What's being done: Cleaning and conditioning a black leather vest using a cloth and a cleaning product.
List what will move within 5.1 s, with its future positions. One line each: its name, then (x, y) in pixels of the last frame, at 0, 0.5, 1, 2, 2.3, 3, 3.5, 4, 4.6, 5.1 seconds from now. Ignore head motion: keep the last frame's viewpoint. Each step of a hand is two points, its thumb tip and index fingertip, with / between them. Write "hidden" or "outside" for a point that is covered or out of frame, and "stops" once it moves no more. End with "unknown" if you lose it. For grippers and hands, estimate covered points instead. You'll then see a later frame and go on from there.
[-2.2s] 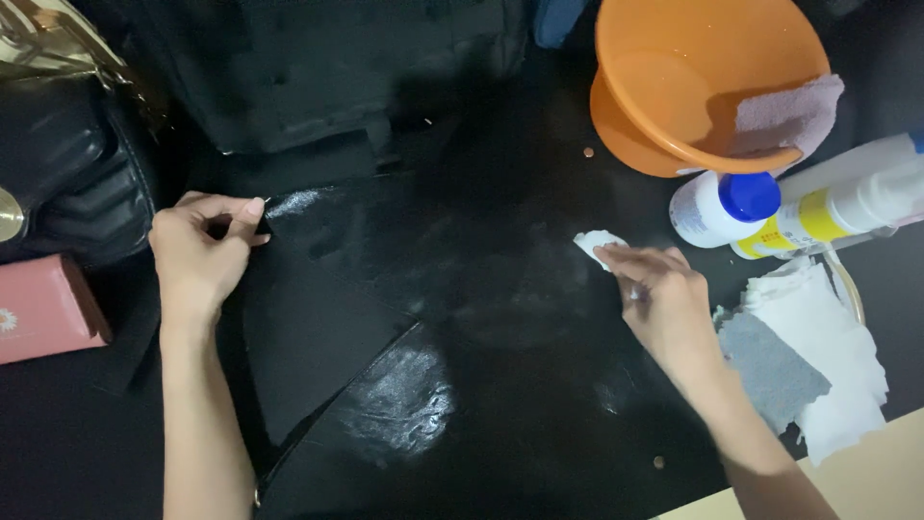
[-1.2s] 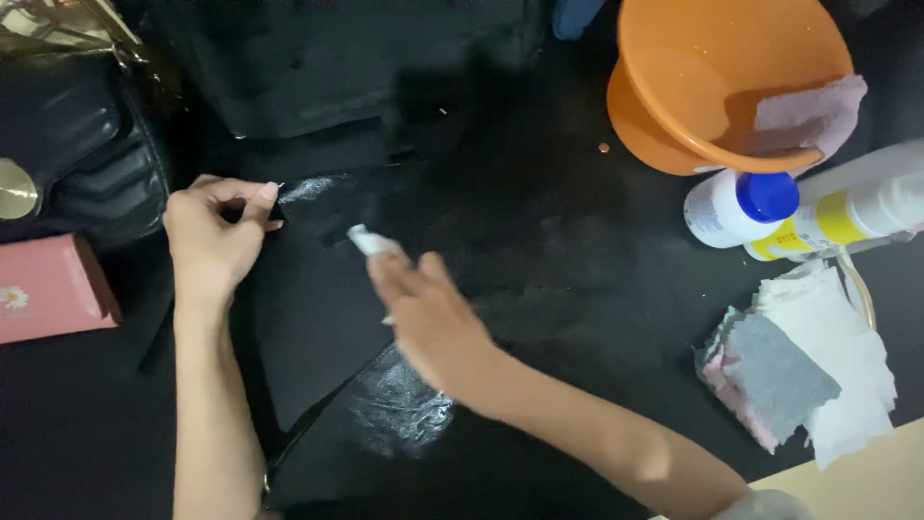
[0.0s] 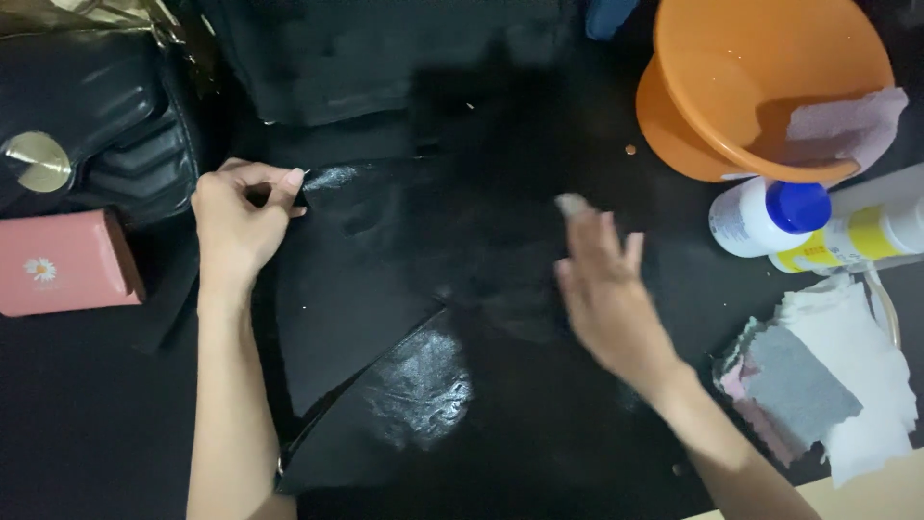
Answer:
small white wiping cloth: (573, 208) (434, 262) (542, 272) (380, 257) (484, 279) (511, 307) (516, 265) (581, 295) (532, 228) (510, 263)
left hand: (296, 177)/(300, 176) (297, 177)/(298, 179) (297, 177)/(300, 178) (291, 176)/(299, 176) (298, 176)/(300, 178) (300, 176)/(301, 180) (300, 177)/(300, 179) (295, 173)/(294, 167) (533, 255)/(523, 242) (472, 250)/(458, 207)
right hand: (562, 269)/(560, 217) (465, 320)/(441, 264) (553, 341)/(545, 269) (414, 327)/(386, 267) (509, 368)/(491, 286) (514, 409)/(515, 318) (526, 284)/(517, 259) (587, 301)/(589, 291) (568, 219)/(558, 205) (531, 290)/(545, 179)

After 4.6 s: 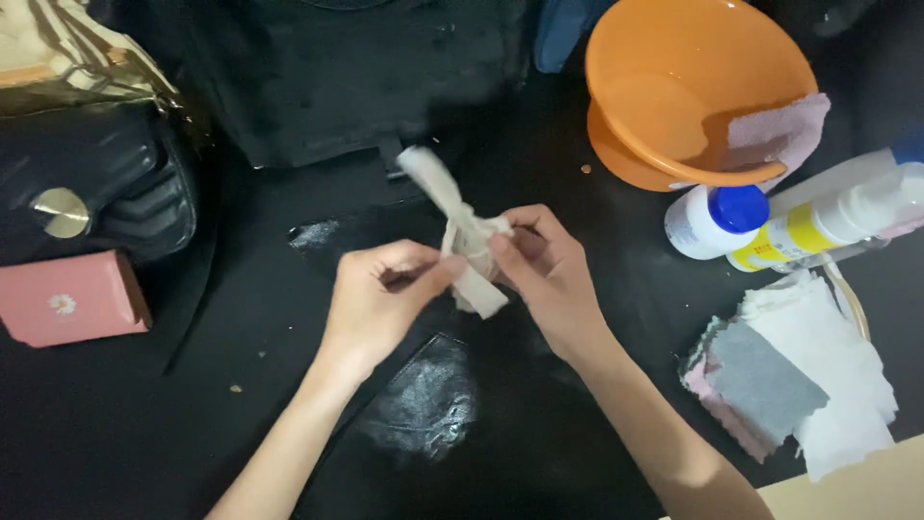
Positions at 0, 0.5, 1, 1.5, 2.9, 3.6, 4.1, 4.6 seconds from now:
small white wiping cloth: (466, 244) (450, 276) (450, 287) (463, 299) (455, 288) (447, 288) (440, 269) (440, 278)
left hand: (467, 268)/(459, 257) (413, 267)/(398, 229) (430, 303)/(435, 248) (443, 302)/(454, 257) (313, 225)/(255, 189) (445, 301)/(448, 286) (450, 284)/(447, 260) (438, 286)/(435, 280)
right hand: (496, 234)/(493, 222) (467, 299)/(482, 201) (451, 327)/(445, 261) (478, 306)/(451, 296) (433, 312)/(461, 318) (439, 293)/(437, 301) (442, 288)/(424, 280) (455, 286)/(426, 269)

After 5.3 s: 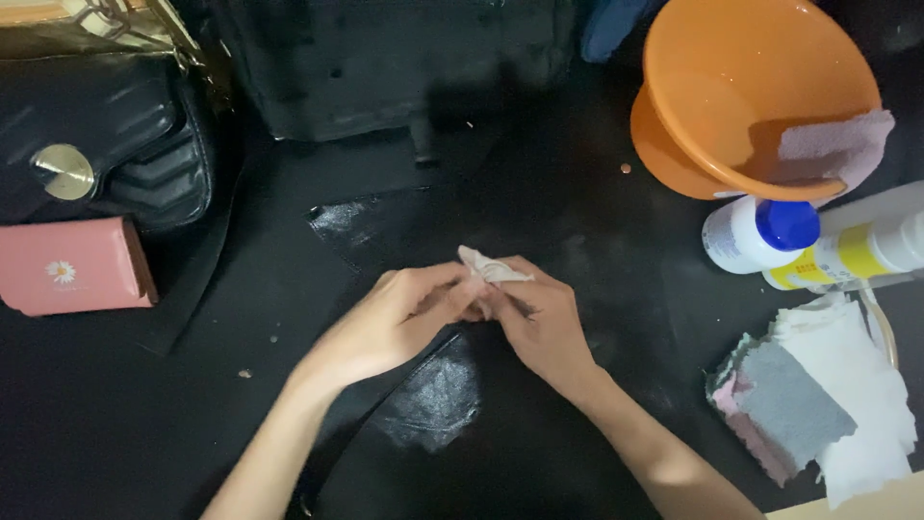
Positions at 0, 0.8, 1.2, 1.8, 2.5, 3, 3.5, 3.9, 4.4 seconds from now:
small white wiping cloth: (489, 269) (405, 293) (338, 251) (357, 245) (394, 235) (429, 211) (569, 184) (557, 163) (630, 182)
left hand: (470, 288)/(484, 312) (316, 211)/(306, 216) (310, 212)/(305, 219) (311, 214)/(306, 218) (314, 213)/(306, 217) (316, 211)/(303, 215) (319, 212)/(307, 228) stops
right hand: (473, 293)/(474, 312) (404, 314)/(427, 324) (341, 269)/(360, 283) (365, 266)/(369, 268) (397, 260)/(403, 254) (446, 220)/(448, 229) (579, 221)/(570, 173) (561, 197)/(561, 153) (632, 211)/(630, 196)

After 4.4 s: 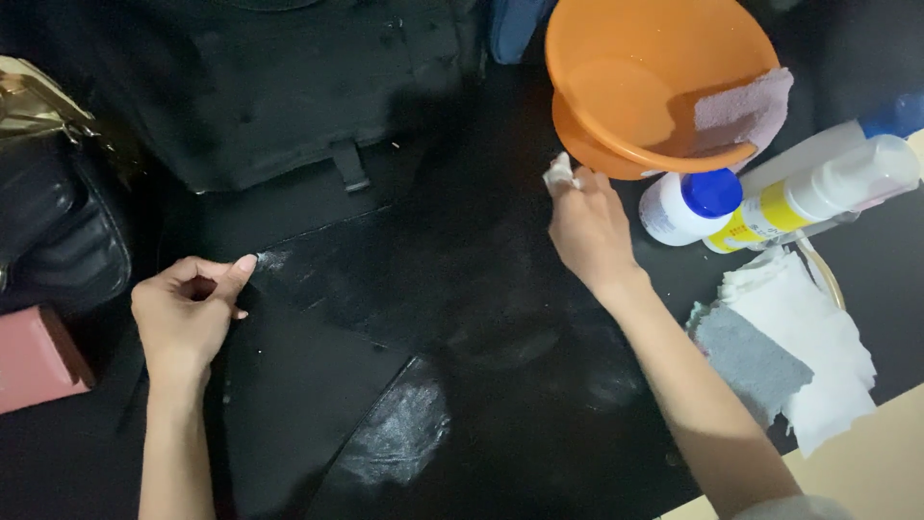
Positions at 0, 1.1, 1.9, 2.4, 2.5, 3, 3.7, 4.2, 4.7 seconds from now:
small white wiping cloth: (559, 173) (538, 171) (576, 276) (536, 185) (536, 217) (517, 211) (500, 195) (419, 225) (332, 249)
left hand: (249, 259)/(240, 275) (217, 227)/(206, 235) (227, 253)/(182, 230) (254, 259)/(203, 229) (248, 260)/(203, 228) (247, 257)/(205, 228) (256, 258)/(192, 232) (230, 264)/(195, 228) (233, 264)/(199, 228)
right hand: (566, 201)/(562, 187) (556, 193)/(539, 154) (581, 304)/(582, 300) (563, 208)/(532, 166) (559, 250)/(541, 234) (508, 243)/(513, 227) (489, 236)/(494, 216) (437, 256)/(431, 251) (347, 277)/(350, 275)

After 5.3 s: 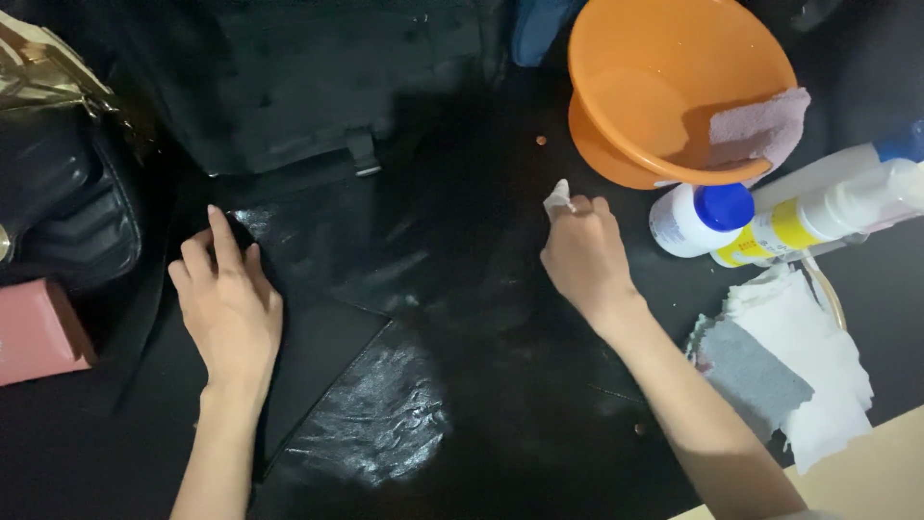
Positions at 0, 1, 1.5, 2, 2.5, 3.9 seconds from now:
small white wiping cloth: (559, 199) (363, 300) (479, 340) (440, 325) (512, 344) (534, 252)
left hand: (246, 246)/(215, 208) (244, 249)/(217, 210) (251, 242)/(223, 207) (286, 240)/(224, 210) stops
right hand: (554, 236)/(557, 226) (409, 304)/(402, 317) (511, 354)/(510, 364) (476, 341)/(478, 354) (543, 367)/(534, 358) (524, 294)/(535, 281)

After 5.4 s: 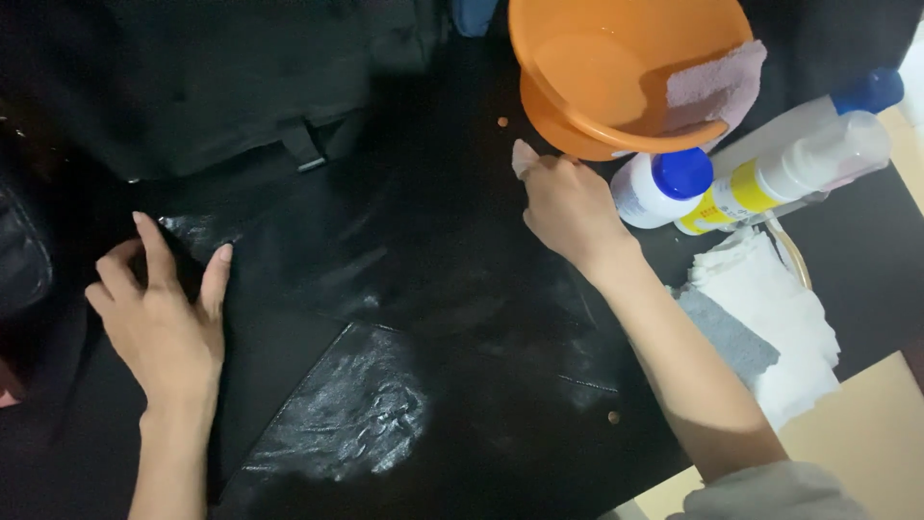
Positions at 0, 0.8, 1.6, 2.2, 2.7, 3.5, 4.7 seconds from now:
small white wiping cloth: (523, 159) (598, 336) (571, 297) (511, 257) (538, 282) (519, 304) (449, 337)
right hand: (551, 197)/(523, 151) (630, 386)/(607, 351) (608, 333)/(598, 326) (502, 315)/(512, 305) (542, 326)/(542, 305) (550, 346)/(510, 284) (458, 393)/(463, 384)

